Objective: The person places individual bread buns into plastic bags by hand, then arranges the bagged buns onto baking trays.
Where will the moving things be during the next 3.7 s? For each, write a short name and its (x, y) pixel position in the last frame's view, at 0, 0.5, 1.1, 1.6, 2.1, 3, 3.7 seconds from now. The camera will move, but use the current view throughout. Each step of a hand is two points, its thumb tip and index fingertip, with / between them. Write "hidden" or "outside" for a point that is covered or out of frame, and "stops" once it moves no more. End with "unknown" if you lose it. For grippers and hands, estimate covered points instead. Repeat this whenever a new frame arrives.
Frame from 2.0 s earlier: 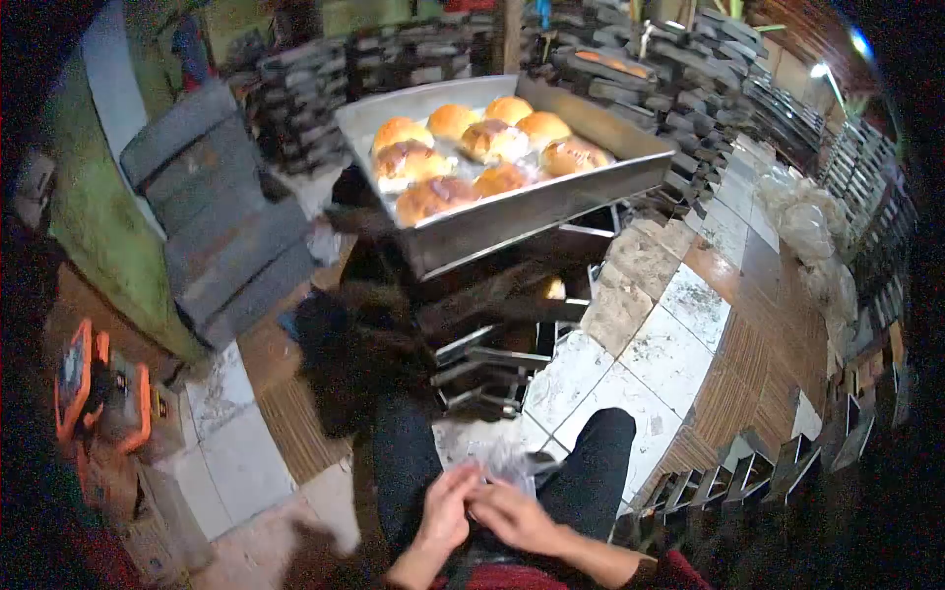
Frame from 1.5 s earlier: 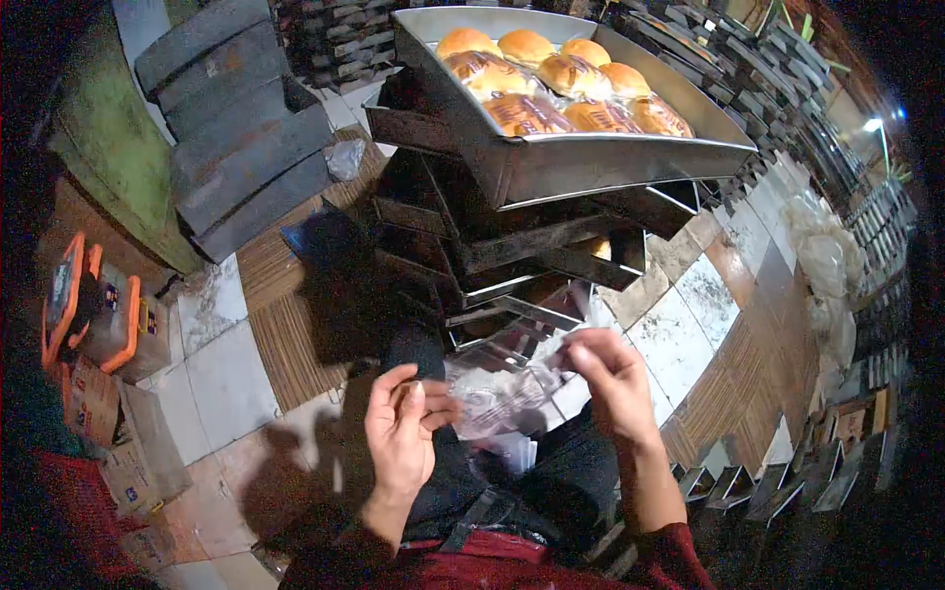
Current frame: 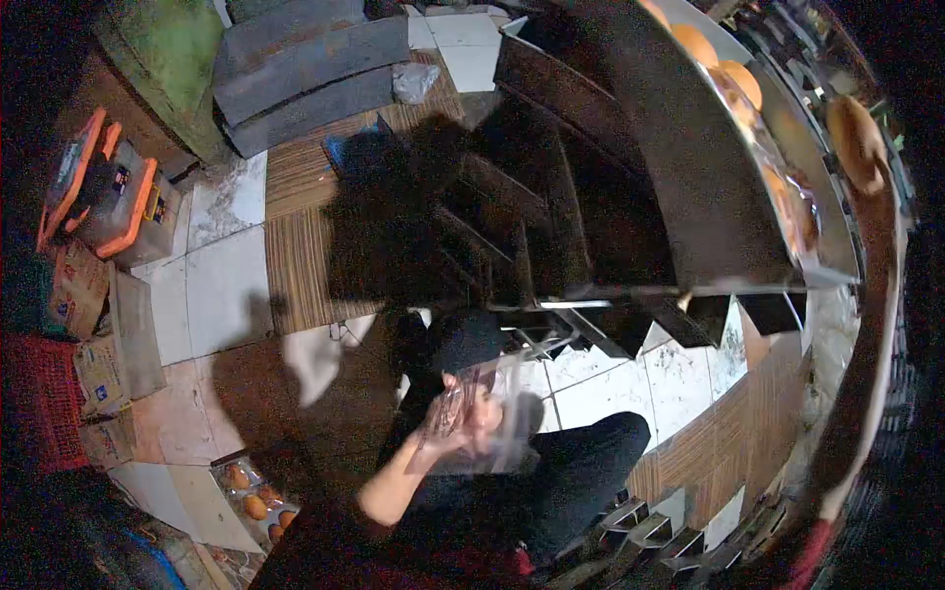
golden bread bun: (853, 136) (597, 488) (536, 509) (557, 490) (583, 471) (502, 408) (479, 391)
clear printed plastic bag: (480, 416) (504, 472) (532, 412) (567, 387) (575, 438) (498, 416) (486, 410)
left hand: (449, 383)/(488, 411) (524, 475)/(521, 463) (514, 525)/(527, 461) (568, 581)/(556, 471) (539, 549)/(563, 456) (468, 465)/(538, 405) (443, 442)/(496, 390)
right hand: (791, 303)/(799, 280) (611, 518)/(629, 471) (528, 573)/(572, 532) (560, 553)/(578, 510) (622, 541)/(603, 485) (524, 530)/(532, 513) (533, 517)/(531, 499)

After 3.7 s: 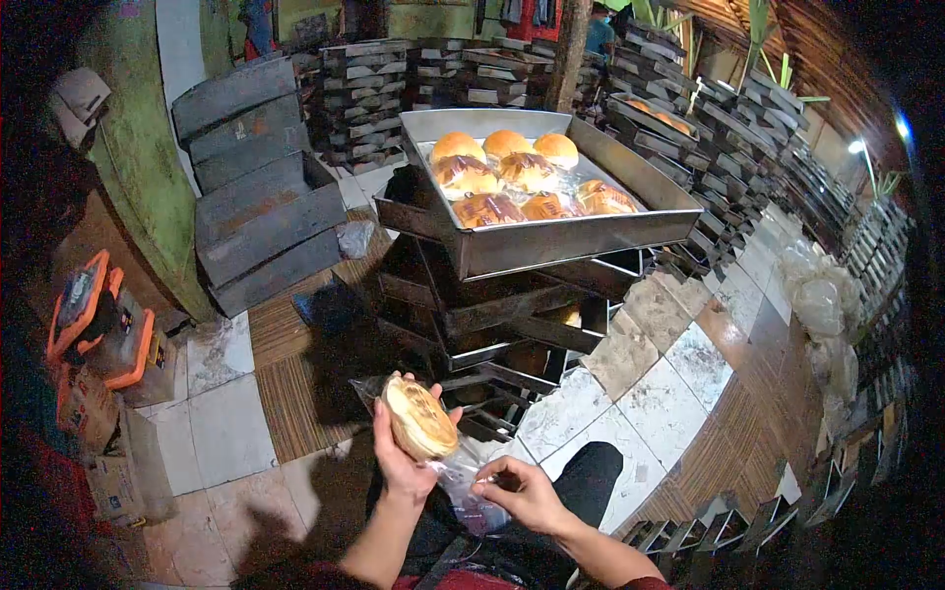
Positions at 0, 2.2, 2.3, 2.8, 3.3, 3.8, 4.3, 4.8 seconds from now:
golden bread bun: (419, 417) (430, 499) (435, 465) (584, 165) stops
clear printed plastic bag: (440, 445) (430, 499) (431, 465) (584, 165) stops
clear printed plastic bag: hidden hidden hidden hidden hidden (469, 507) (467, 501) (469, 436)
left hand: (372, 402)/(401, 376) (395, 491)/(404, 494) (365, 471)/(377, 466) (388, 471)/(390, 458) (456, 482)/(461, 478) (446, 492)/(451, 490) (451, 494)/(453, 493) (433, 460)/(441, 452)
right hand: (477, 491)/(475, 481) (434, 508)/(439, 483) (430, 484)/(441, 443) (649, 319)/(650, 304) (481, 507)/(477, 495) (489, 503)/(483, 489) (480, 518)/(480, 511) (471, 487)/(470, 481)

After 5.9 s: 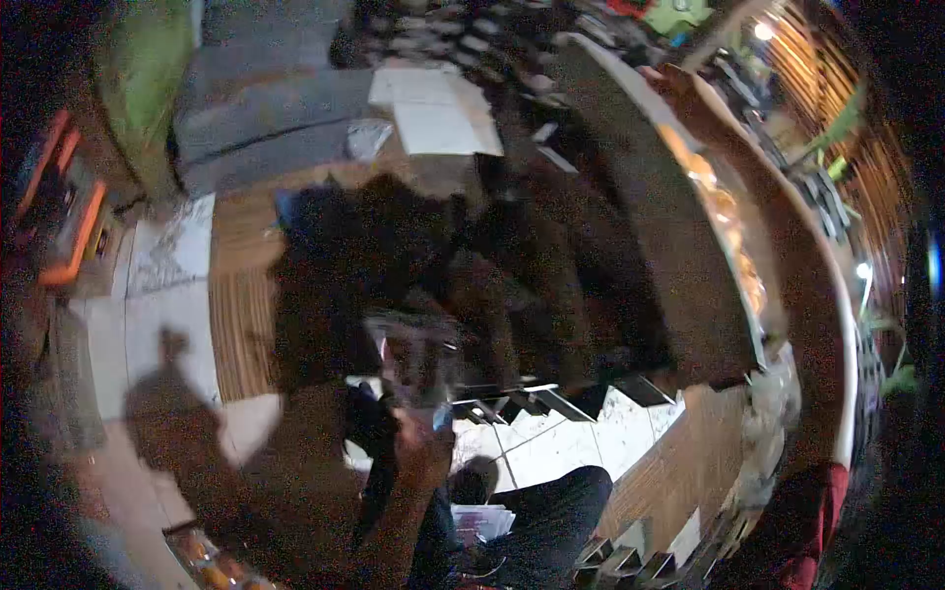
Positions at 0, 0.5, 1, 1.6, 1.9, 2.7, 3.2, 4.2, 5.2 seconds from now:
golden bread bun: (673, 143) (753, 316) (770, 468) (569, 533) (588, 555) (548, 523) (578, 514) (484, 475) (545, 483)
clear printed plastic bag: (418, 361) (482, 375) (505, 494) (458, 502) (438, 493) (472, 487) (537, 470) (467, 462) (521, 467)
left hand: (443, 414)/(441, 414) (426, 417)/(449, 427) (466, 498)/(475, 497) (499, 511)/(488, 517) (482, 517)/(482, 516) (533, 527)/(522, 523) (614, 571)/(595, 529) (473, 485)/(520, 486) (554, 559)/(582, 543)
right hand: (653, 83)/(653, 81) (683, 94)/(652, 91) (795, 459)/(793, 436) (619, 530)/(592, 515) (646, 556)/(617, 531) (586, 557)/(588, 519) (667, 587)/(612, 520) (519, 562)/(531, 546) (582, 570)/(623, 482)

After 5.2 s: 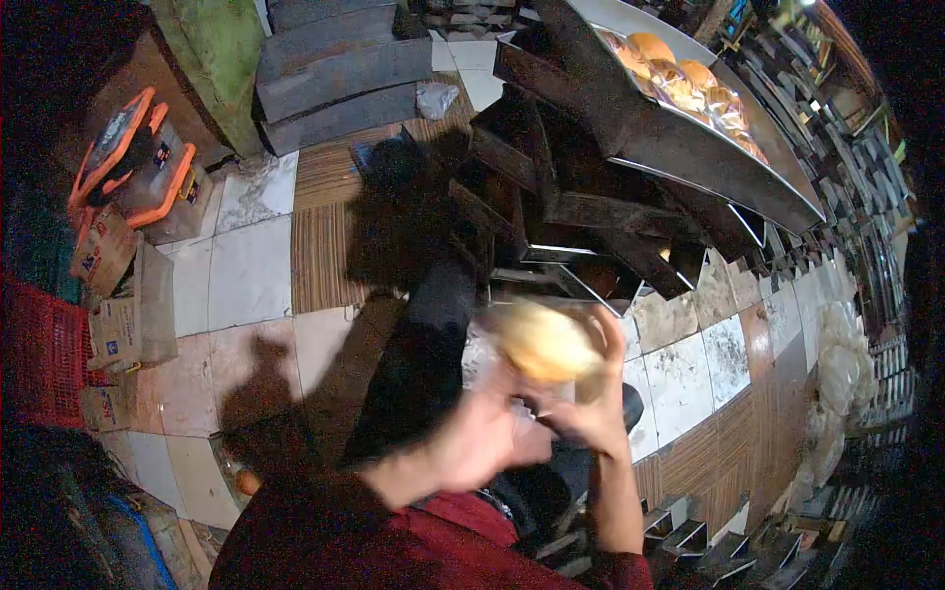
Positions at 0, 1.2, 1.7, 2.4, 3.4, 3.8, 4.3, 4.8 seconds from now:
golden bread bun: (543, 341) (437, 410) (446, 397) (452, 364) outside (596, 20) stops
clear printed plastic bag: (534, 344) (439, 394) (450, 379) (458, 347) outside (596, 20) stops
left hand: (502, 357)/(557, 384) (413, 349)/(418, 356) (418, 333)/(419, 343) (414, 318)/(408, 327) (428, 379)/(428, 368) (430, 382)/(434, 378) (507, 378)/(500, 367) (501, 385)/(497, 382)
right hand: (542, 398)/(599, 307) (480, 366)/(475, 374) (491, 350)/(483, 355) (518, 342)/(511, 356) unknown

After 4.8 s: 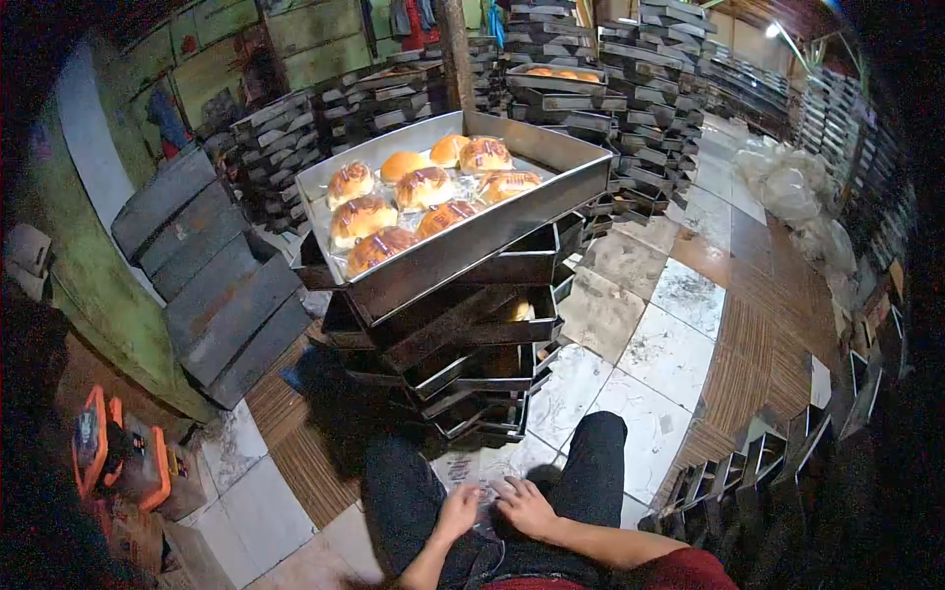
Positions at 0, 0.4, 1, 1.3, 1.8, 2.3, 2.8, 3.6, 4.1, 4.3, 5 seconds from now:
golden bread bun: (405, 165) (405, 165) (405, 165) (405, 165) (405, 165) (405, 165) (405, 165) (514, 78) (586, 446) (598, 441) (496, 487)
clear printed plastic bag: (487, 509) (482, 515) (488, 511) (464, 494) (464, 480) (461, 457) (498, 439) (494, 431) (511, 482) (507, 496) (491, 460)
left hand: (476, 491)/(475, 490) (464, 505)/(462, 504) (451, 502)/(462, 501) (447, 489)/(453, 483) (429, 477)/(436, 484) (432, 452)/(433, 453) (478, 450)/(483, 462) (466, 446)/(474, 445) (481, 465)/(485, 468) (480, 475)/(484, 473) (503, 477)/(458, 445)
right hand: (506, 513)/(498, 502) (504, 507)/(498, 500) (505, 491)/(508, 488) (475, 509)/(478, 489) (478, 444)/(497, 447) (521, 276)/(512, 326) (371, 151)/(397, 143) (513, 104)/(500, 110) (614, 417)/(600, 413) (631, 424)/(612, 420) (497, 555)/(513, 476)

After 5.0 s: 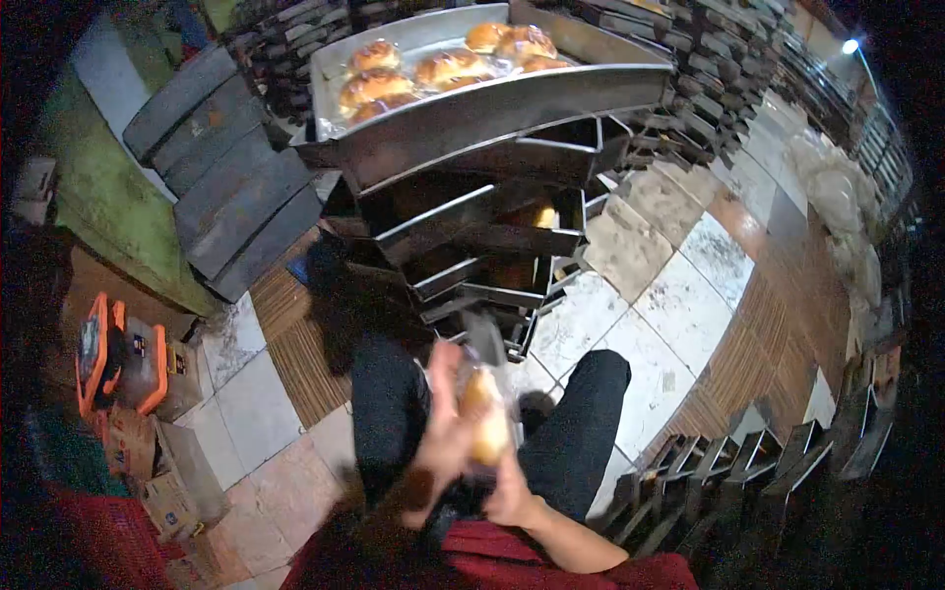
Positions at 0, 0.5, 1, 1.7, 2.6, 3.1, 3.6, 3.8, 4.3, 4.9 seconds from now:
golden bread bun: (483, 417) (464, 396) (410, 343) (496, 407) (446, 473) (436, 440) outside (403, 38) stops
clear printed plastic bag: (484, 383) (474, 396) (438, 363) (508, 410) (451, 459) (439, 440) outside (403, 38) stops
left hand: (493, 409)/(449, 360) (393, 377)/(455, 377) (306, 363)/(356, 323) outside (378, 431)/(375, 432) (383, 462)/(384, 445) (373, 437)/(375, 423) (356, 430)/(344, 413) (447, 437)/(450, 431) (440, 442)/(458, 447)
right hand: (468, 500)/(505, 409) (446, 477)/(442, 434) (433, 442)/(434, 427) (445, 411)/(463, 358) (409, 421)/(414, 427) (410, 462)/(410, 432) outside outside (490, 441)/(490, 431) (462, 473)/(468, 471)

